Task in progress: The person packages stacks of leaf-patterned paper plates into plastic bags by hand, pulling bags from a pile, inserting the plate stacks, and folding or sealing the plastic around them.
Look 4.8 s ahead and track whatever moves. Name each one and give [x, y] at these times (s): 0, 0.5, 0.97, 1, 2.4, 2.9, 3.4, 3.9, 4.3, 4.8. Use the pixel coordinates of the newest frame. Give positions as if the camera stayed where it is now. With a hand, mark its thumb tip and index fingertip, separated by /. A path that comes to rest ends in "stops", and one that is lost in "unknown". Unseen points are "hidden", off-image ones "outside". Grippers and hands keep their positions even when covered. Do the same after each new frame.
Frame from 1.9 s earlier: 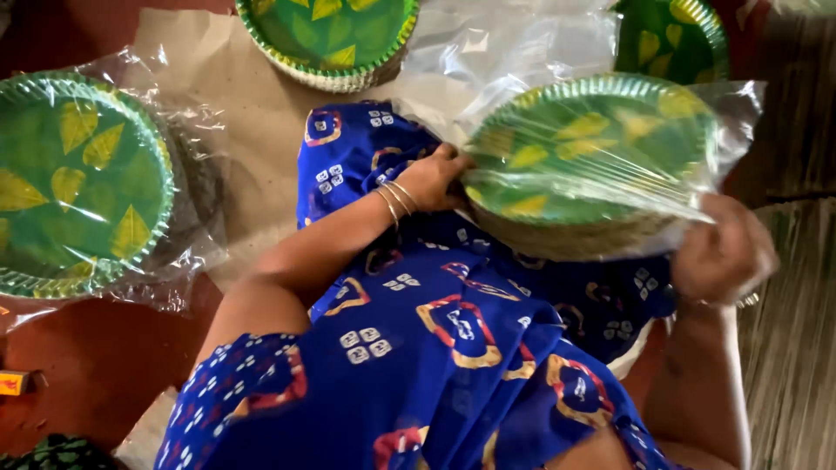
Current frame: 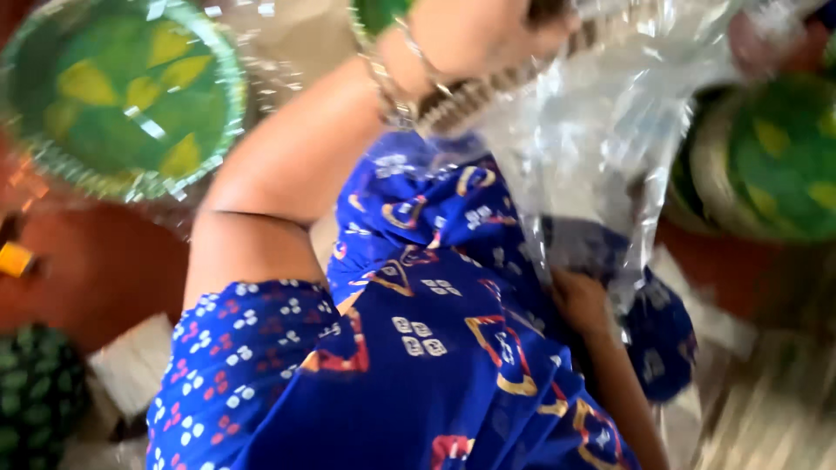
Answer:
clear plastic bag: [601, 209] [591, 211] [576, 207] [577, 203] [680, 199] [616, 238] [619, 250] [621, 246] [638, 237] [626, 227]
right hand: [550, 288]/[557, 279] [567, 277]/[572, 275] [583, 271]/[588, 261] [587, 266]/[591, 260] [652, 304]/[622, 291] [622, 312]/[611, 313] [618, 307]/[611, 295] [607, 287]/[602, 290] [620, 307]/[616, 303] [614, 282]/[598, 279]

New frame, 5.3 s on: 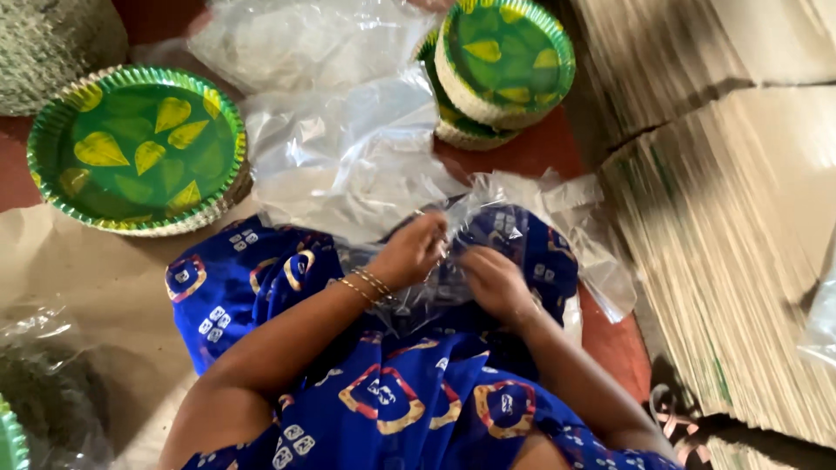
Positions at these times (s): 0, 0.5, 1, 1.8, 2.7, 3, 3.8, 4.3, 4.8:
stack of green leaf-patterned plates: [506, 59] [506, 59] [506, 59] [583, 37] [466, 245] [428, 246] [422, 221] [424, 216] [431, 216]
clear plastic bag: [438, 242] [383, 209] [357, 212] [361, 217] [352, 125] [364, 132] [351, 133] [357, 136] [376, 134]
left hand: [437, 245]/[440, 228] [334, 171]/[319, 136] [331, 171]/[322, 141] [331, 180]/[317, 139] [377, 140]/[378, 129] [362, 164]/[360, 136] [264, 181]/[264, 180] [298, 178]/[303, 181] [287, 162]/[303, 167]
right hand: [479, 273]/[470, 260] [410, 292]/[387, 239] [457, 176]/[448, 170] [585, 102]/[579, 93] [565, 272]/[553, 266] [515, 245]/[519, 209] [472, 137]/[477, 136] [471, 152]/[475, 141] [502, 151]/[511, 146]

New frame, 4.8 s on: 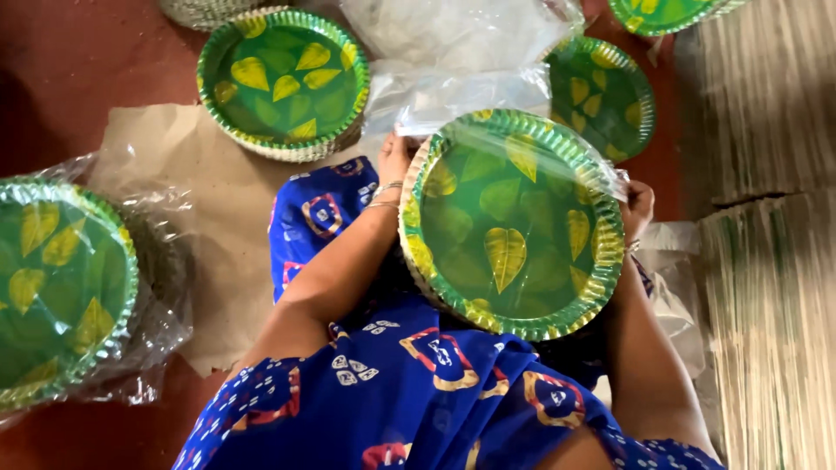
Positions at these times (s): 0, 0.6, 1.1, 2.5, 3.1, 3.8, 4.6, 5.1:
stack of green leaf-patterned plates: [513, 225] [507, 230] [511, 236] [497, 249] [501, 158] [448, 201] [217, 402] outside
clear plastic bag: [496, 131] [527, 129] [538, 146] [545, 210] [518, 191] [421, 245] [245, 341] outside
left hand: [404, 130]/[416, 140] [450, 156]/[466, 137] [412, 165]/[406, 173] [422, 182]/[421, 166] [364, 98]/[373, 75] [302, 241]/[295, 238] [361, 237]/[377, 214] unknown
right hand: [613, 186]/[624, 184] [604, 197]/[598, 191] [624, 206]/[621, 200] [591, 303]/[587, 294] [697, 163]/[691, 158] [572, 302]/[571, 293] [527, 243]/[520, 241] [447, 234]/[443, 228]

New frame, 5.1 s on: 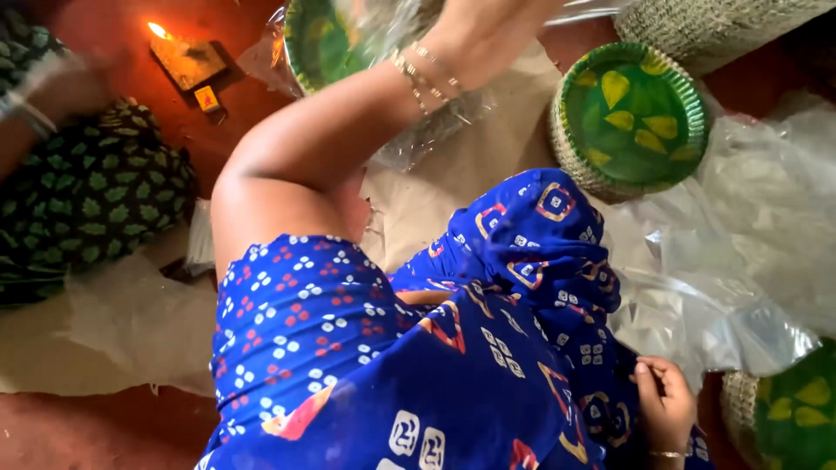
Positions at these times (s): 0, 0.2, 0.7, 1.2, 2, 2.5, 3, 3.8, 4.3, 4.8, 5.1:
stack of green leaf-patterned plates: [420, 66] [365, 20] [750, 206] stops
clear plastic bag: [474, 107] [387, 37] outside stops
clear plastic bag: hidden hidden hidden [714, 341] [742, 360] [756, 349] [726, 368] [715, 345] [743, 386] [726, 371] [738, 389]
right hand: [641, 364]/[642, 357] [631, 363]/[631, 357] [579, 381]/[585, 371] [623, 396]/[625, 390] outside [699, 401]/[703, 396] [715, 408]/[710, 405] [699, 392]/[694, 397] [678, 439]/[679, 449] [653, 397]/[691, 383] [605, 415]/[627, 388]

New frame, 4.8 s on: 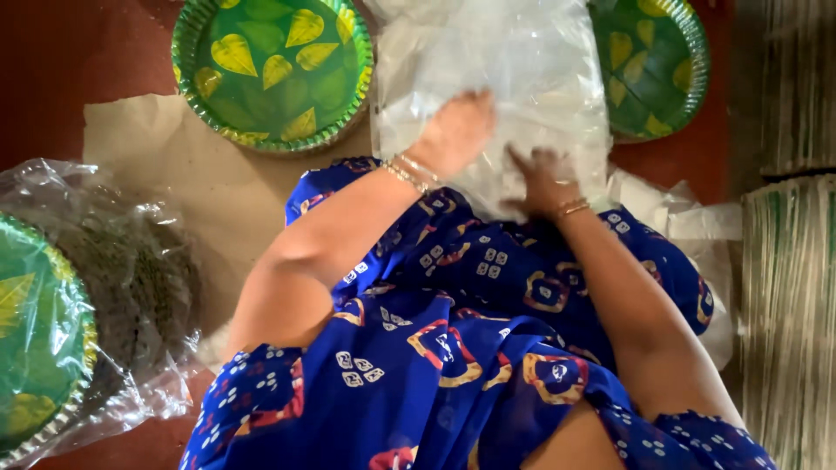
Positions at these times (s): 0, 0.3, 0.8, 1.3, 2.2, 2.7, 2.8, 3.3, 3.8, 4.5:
stack of green leaf-patterned plates: [647, 65] [647, 65] [679, 38] [784, 44] [515, 211] [488, 207] [488, 207] [498, 209] [501, 205] [526, 220]
clear plastic bag: [503, 124] [515, 128] [518, 133] [505, 126] [494, 91] [466, 81] [473, 86] [504, 112] [505, 118] [575, 117]
left hand: [480, 127]/[485, 118] [482, 58]/[474, 16] [488, 99]/[497, 33] [501, 113]/[518, 60] [480, 133]/[490, 112] [418, 129]/[435, 116] [375, 115]/[379, 111] [371, 181]/[372, 171] [395, 153]/[393, 147] [407, 238]/[392, 216]
right hand: [509, 192]/[509, 153] [512, 240]/[497, 208] [665, 105]/[639, 108] outside [604, 228]/[608, 220] [557, 123]/[556, 123] [567, 134]/[574, 136] [615, 201]/[618, 181] [626, 207]/[628, 196] [668, 230]/[658, 233]

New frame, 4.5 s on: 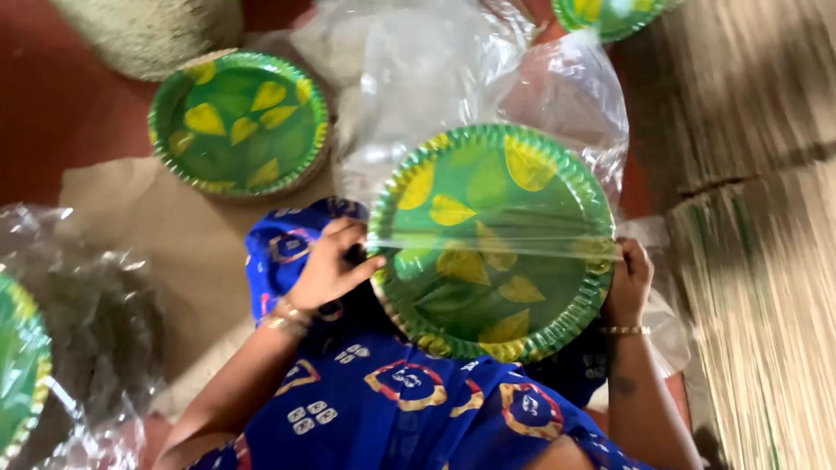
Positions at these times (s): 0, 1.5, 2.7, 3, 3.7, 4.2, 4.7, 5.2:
stack of green leaf-patterned plates: [491, 243] [546, 136] [435, 143] [341, 117] outside outside [22, 425] [22, 425]
clear plastic bag: [522, 150] [553, 146] [441, 160] [359, 131] outside outside [54, 411] [54, 411]
clear plastic bag: hidden hidden hidden [454, 187] [417, 165] [412, 168] [426, 168] [422, 173]
right hand: [616, 246]/[608, 249] [725, 129]/[706, 129] [460, 249]/[462, 238] [463, 260]/[446, 226] [468, 238]/[462, 223] [482, 232]/[468, 223] [496, 199]/[497, 196] [509, 225]/[491, 230]

